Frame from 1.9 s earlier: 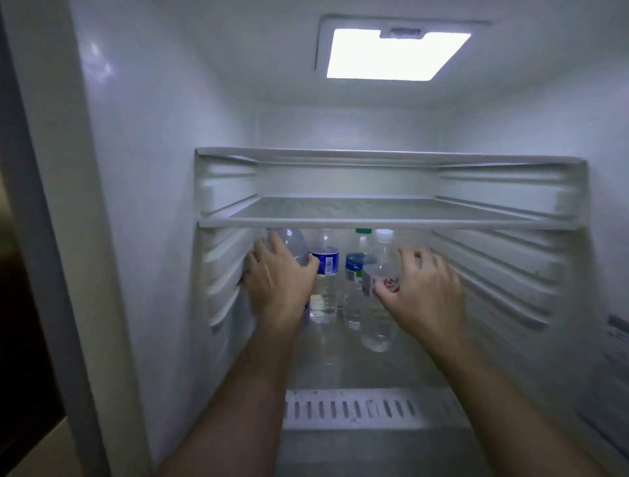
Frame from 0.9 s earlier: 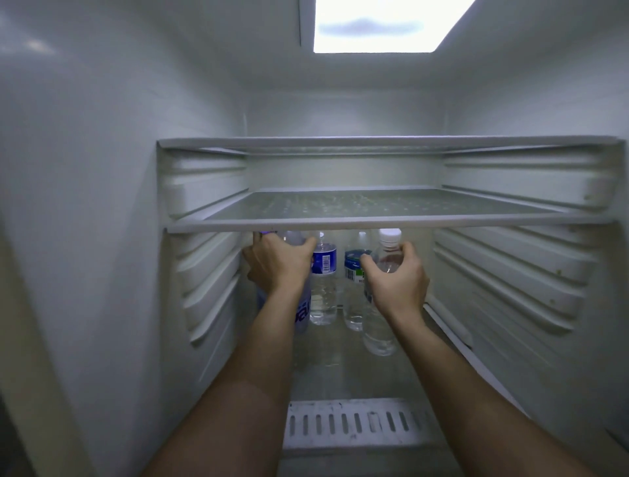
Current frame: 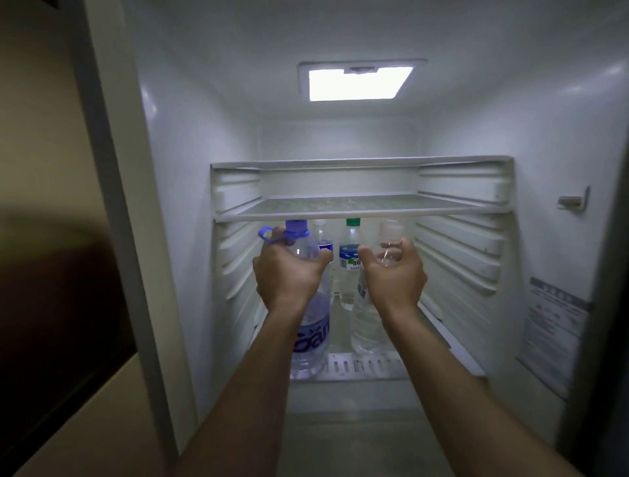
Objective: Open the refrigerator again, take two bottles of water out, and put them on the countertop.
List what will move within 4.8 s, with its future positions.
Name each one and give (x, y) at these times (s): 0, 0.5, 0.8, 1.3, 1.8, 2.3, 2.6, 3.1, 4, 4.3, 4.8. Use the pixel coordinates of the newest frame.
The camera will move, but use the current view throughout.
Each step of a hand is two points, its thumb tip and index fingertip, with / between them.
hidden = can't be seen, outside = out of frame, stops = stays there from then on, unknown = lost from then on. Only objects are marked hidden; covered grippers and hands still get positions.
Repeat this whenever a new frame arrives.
large water bottle with blue cap and handle: (306, 303) (316, 341) (311, 389) outside hidden hidden hidden hidden hidden hidden hidden
water bottle with white cap and red label: (376, 292) (394, 328) (414, 370) outside hidden hidden hidden hidden hidden hidden hidden
left hand: (329, 249)/(299, 242) (344, 277)/(321, 281) (345, 313)/(304, 302) outside/(271, 441) unknown
right hand: (362, 246)/(380, 249) (373, 269)/(394, 274) (384, 302)/(405, 298) outside unknown

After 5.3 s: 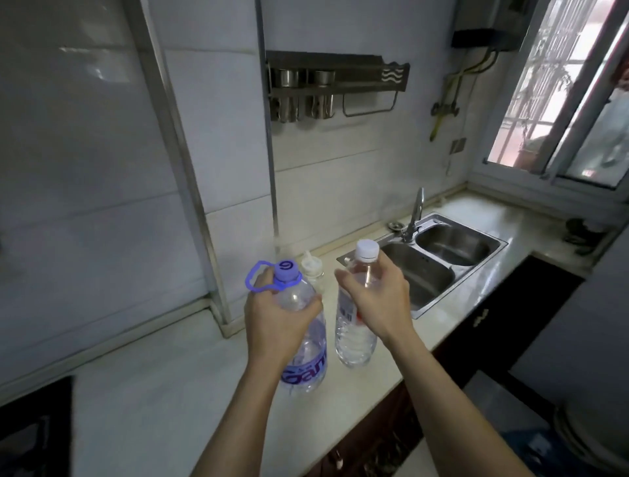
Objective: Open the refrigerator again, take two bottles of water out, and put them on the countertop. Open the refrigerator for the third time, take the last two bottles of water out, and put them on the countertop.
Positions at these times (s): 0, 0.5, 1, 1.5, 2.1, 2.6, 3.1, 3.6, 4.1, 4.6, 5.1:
large water bottle with blue cap and handle: (299, 329) (281, 213) (329, 191) (339, 213) (339, 231) (340, 246) (340, 246) (340, 246) (340, 246) hidden hidden
water bottle with white cap and red label: (359, 307) (336, 276) (336, 280) (332, 293) (336, 298) (345, 286) (345, 286) hidden hidden hidden hidden
left hand: (320, 296)/(297, 281) (305, 270)/(290, 268) (322, 276)/(309, 272) (317, 294)/(299, 287) (318, 302)/(296, 301) (294, 341)/(258, 319) (231, 201)/(216, 194) (175, 131)/(202, 153) (124, 146)/(155, 174) outside unknown
right hand: (338, 273)/(351, 268) (325, 259)/(334, 257) (322, 279)/(330, 272) (318, 301)/(323, 285) (322, 307)/(327, 289) (324, 283)/(332, 252) (290, 184)/(275, 177) (296, 108)/(259, 129) (244, 126)/(214, 150) (41, 194)/outside unknown

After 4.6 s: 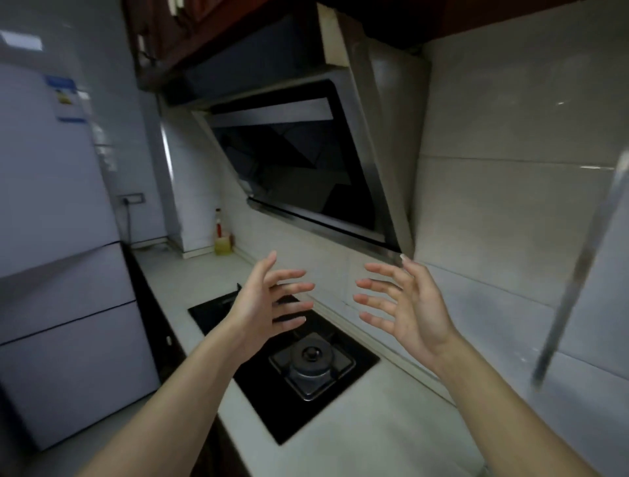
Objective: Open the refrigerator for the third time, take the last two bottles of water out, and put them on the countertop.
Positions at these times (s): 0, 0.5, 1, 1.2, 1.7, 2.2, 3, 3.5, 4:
white upper refrigerator door: (47, 169) (47, 169) (47, 169) (47, 169) (47, 169) (47, 169) (47, 169) outside outside
left hand: (274, 254)/(302, 274) (100, 250)/(138, 266) (13, 246)/(53, 260) outside/(22, 248) outside outside outside outside outside
right hand: (402, 259)/(369, 269) (222, 238)/(203, 250) (130, 233)/(112, 246) (94, 223)/(78, 236) (64, 201)/(49, 214) (18, 204)/(5, 216) outside outside outside

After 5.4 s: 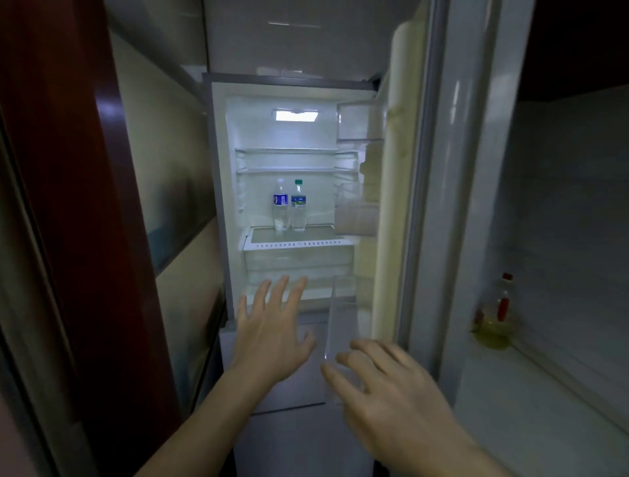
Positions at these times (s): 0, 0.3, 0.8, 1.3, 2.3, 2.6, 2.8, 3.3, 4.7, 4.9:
water bottle with white cap and blue label: (281, 205) (281, 205) (281, 205) (281, 205) (281, 205) (280, 204) (281, 206) (278, 206) (262, 218) (263, 223)
water bottle with green cap: (299, 206) (299, 206) (299, 206) (299, 206) (299, 206) (296, 206) (297, 208) (298, 207) (292, 215) (296, 219)
left hand: (315, 328)/(300, 270) (296, 290)/(277, 246) (281, 248)/(266, 217) (288, 228)/(276, 203) (282, 192)/(267, 192) (287, 188)/(280, 198) (288, 195)/(285, 199) (287, 198)/(276, 194) (276, 207)/(261, 196) (279, 211)/(264, 199)
right hand: (355, 386)/(334, 366) (322, 348)/(318, 322) (300, 268)/(303, 250) (296, 245)/(300, 228) (290, 194)/(306, 190) (287, 189)/(297, 196) (288, 192)/(293, 197) (290, 195)/(297, 193) (283, 199)/(290, 196) (287, 201)/(295, 197)

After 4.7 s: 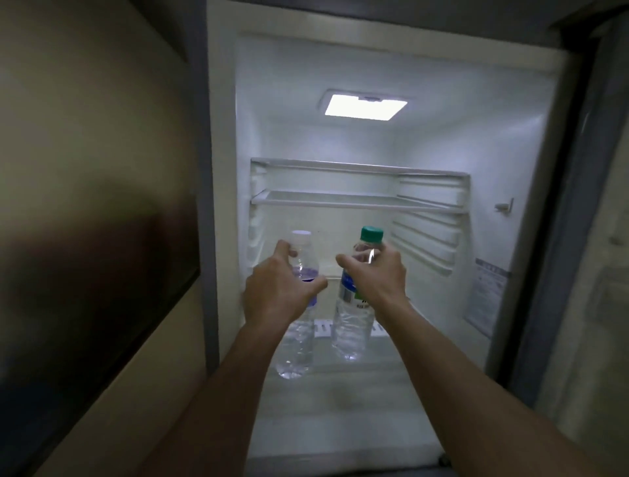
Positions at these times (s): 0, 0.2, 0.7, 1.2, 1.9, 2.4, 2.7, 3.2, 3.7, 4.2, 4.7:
water bottle with white cap and blue label: (298, 305) (303, 324) (394, 420) outside hidden hidden hidden hidden hidden hidden hidden
water bottle with green cap: (358, 295) (373, 313) (492, 401) outside hidden hidden hidden hidden hidden hidden hidden
left hand: (326, 275)/(297, 251) (336, 290)/(305, 261) (416, 355)/(361, 310) outside/(515, 401) unknown
right hand: (339, 258)/(352, 253) (351, 269)/(366, 259) (436, 332)/(450, 315) outside unknown

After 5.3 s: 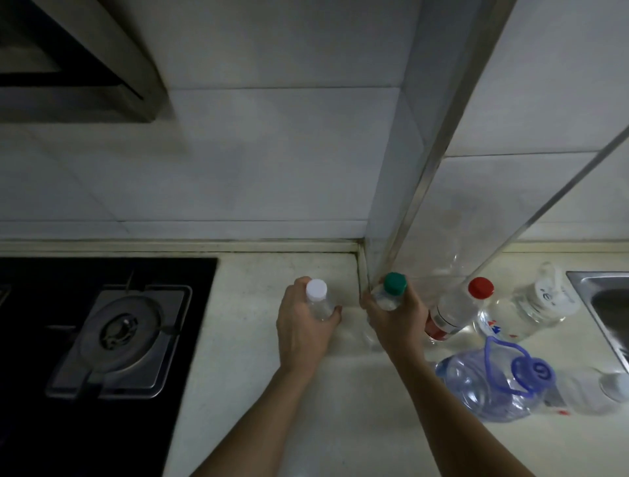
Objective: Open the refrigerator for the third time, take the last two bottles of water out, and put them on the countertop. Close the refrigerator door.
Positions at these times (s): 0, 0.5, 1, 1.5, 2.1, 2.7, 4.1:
water bottle with white cap and blue label: (318, 309) (320, 312) (310, 333) (310, 333) (310, 333) hidden hidden
water bottle with green cap: (384, 307) (382, 312) (391, 341) (391, 341) (391, 341) hidden hidden
left hand: (343, 311)/(314, 285) (345, 316)/(317, 292) (353, 319)/(309, 277) (306, 130)/(281, 116) unknown
right hand: (363, 298)/(378, 289) (361, 306)/(385, 284) (360, 298)/(389, 273) (409, 70)/(391, 66) unknown

